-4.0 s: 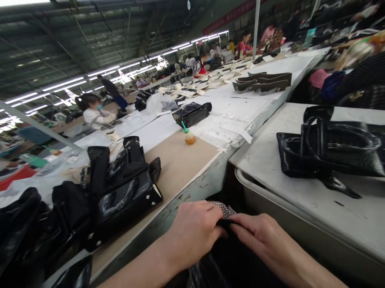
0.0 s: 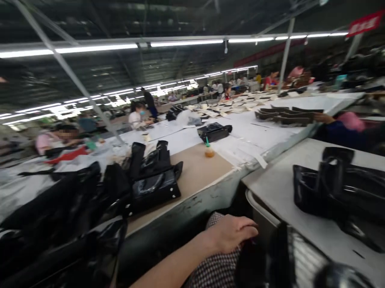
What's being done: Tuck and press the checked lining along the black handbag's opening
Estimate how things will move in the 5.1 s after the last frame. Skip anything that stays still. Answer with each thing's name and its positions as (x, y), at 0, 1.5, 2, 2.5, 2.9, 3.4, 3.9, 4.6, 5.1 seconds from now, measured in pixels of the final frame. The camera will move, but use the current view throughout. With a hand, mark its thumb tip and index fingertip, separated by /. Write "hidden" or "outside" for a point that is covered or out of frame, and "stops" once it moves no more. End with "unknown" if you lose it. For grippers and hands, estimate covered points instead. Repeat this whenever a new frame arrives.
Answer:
glossy black handbag: (286, 262) hidden hidden outside stops
glossy black handbag: (154, 188) (187, 187) (222, 243) outside outside outside outside outside outside
left hand: (255, 232)/(255, 233) (188, 199)/(185, 201) outside/(233, 284) outside outside outside/(255, 286) outside/(256, 262) outside/(256, 277) outside

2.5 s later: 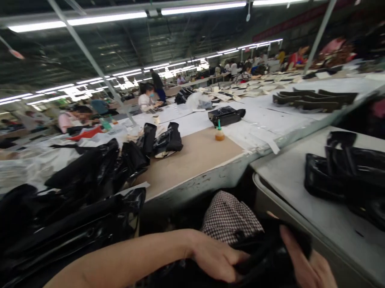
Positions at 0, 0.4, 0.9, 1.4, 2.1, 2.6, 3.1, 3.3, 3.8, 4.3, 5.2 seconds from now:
glossy black handbag: (265, 260) (263, 278) (257, 249) (241, 254) (236, 247) (241, 249) (227, 241) (227, 239) (231, 227) (236, 236) (238, 232)
left hand: outside (262, 281)/(278, 257) (256, 248)/(260, 245) (281, 259)/(263, 228) (269, 251)/(262, 239) (233, 260)/(236, 273) (230, 210)/(223, 208) (226, 206)/(221, 210) (235, 194)/(234, 201) (241, 204)/(237, 210) (242, 202)/(237, 207)
right hand: (283, 232)/(276, 215) (285, 250)/(273, 222) outside/(240, 250) (306, 262)/(292, 236) (267, 213)/(263, 215) (263, 207)/(262, 211) (243, 194)/(242, 200) (241, 194)/(240, 199) (242, 195)/(238, 196) (253, 209)/(259, 216) (260, 207)/(255, 209)

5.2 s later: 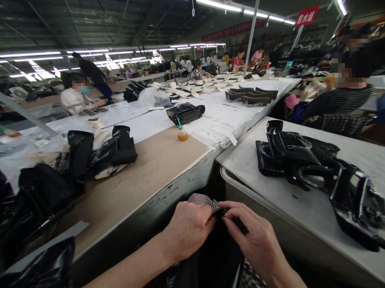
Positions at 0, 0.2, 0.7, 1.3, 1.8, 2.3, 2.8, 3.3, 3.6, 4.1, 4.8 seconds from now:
glossy black handbag: (214, 256) (215, 256) (216, 258) (229, 269) (234, 268) (235, 281) (247, 285) outside (253, 286) (239, 263) (238, 267)
left hand: (213, 216)/(208, 225) (214, 218)/(207, 227) (215, 220)/(208, 231) (211, 202)/(206, 216) (199, 216)/(195, 225) (233, 232)/(232, 226) (236, 217)/(234, 224) (239, 214)/(236, 219) (239, 216)/(236, 221) (232, 216)/(230, 220) (231, 218)/(226, 226)
right hand: (231, 218)/(227, 224) (228, 216)/(228, 224) (226, 215)/(232, 221) (219, 197)/(239, 187) (228, 247)/(224, 198) (251, 280)/(237, 235) (255, 266)/(243, 233) (263, 250)/(249, 236) (266, 252)/(250, 232) (255, 245)/(239, 226) (253, 249)/(236, 231)

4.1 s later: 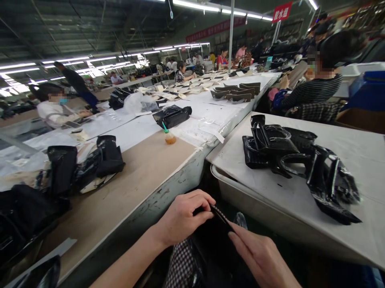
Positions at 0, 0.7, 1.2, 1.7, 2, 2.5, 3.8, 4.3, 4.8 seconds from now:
glossy black handbag: (217, 256) (214, 260) (209, 256) (210, 250) (210, 251) (207, 247) (204, 244) (205, 247) (203, 247)
left hand: (210, 213)/(208, 217) (209, 215)/(204, 223) (203, 214)/(204, 217) (202, 212)/(201, 218) (202, 213)/(196, 215) (191, 224)/(191, 212) (189, 219)/(195, 212) (192, 219)/(194, 214) (186, 219)/(192, 215)
right hand: (233, 237)/(220, 222) (230, 241)/(216, 227) (219, 218)/(205, 206) (219, 219)/(206, 203) (218, 223)/(205, 205) (202, 211)/(197, 204) (204, 205)/(193, 206) (202, 212)/(203, 216) (203, 210)/(199, 215)

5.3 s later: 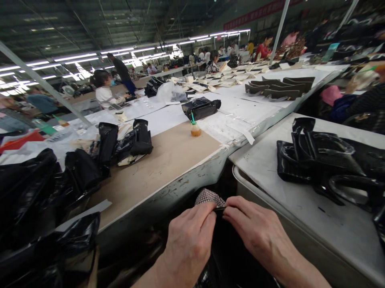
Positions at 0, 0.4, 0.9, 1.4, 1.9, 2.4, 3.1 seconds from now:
glossy black handbag: (230, 258) (234, 263) (232, 255) (233, 254) (237, 252) stops
left hand: (211, 219)/(220, 218) (215, 224)/(221, 230) (213, 218)/(214, 228) (213, 215)/(210, 227) (213, 214)/(210, 225) (215, 213)/(213, 222) (216, 220)/(211, 208)
right hand: (229, 215)/(223, 217) (231, 221)/(226, 227) (229, 215)/(228, 220) (231, 215)/(231, 220) (231, 216)/(230, 209) (233, 217)/(227, 211) (231, 210)/(231, 217)

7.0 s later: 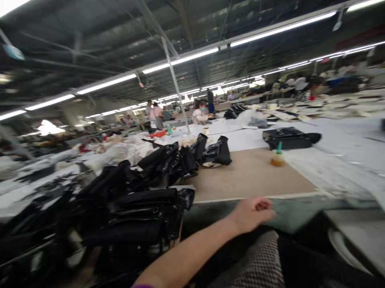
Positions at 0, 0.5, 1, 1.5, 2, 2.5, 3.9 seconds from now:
glossy black handbag: hidden outside (309, 271) outside outside outside outside
left hand: (282, 222)/(278, 212) (300, 256)/(307, 254) (294, 251)/(298, 251) (307, 275)/(309, 276) (296, 275)/(293, 276) outside/(293, 276) (301, 267)/(293, 267)

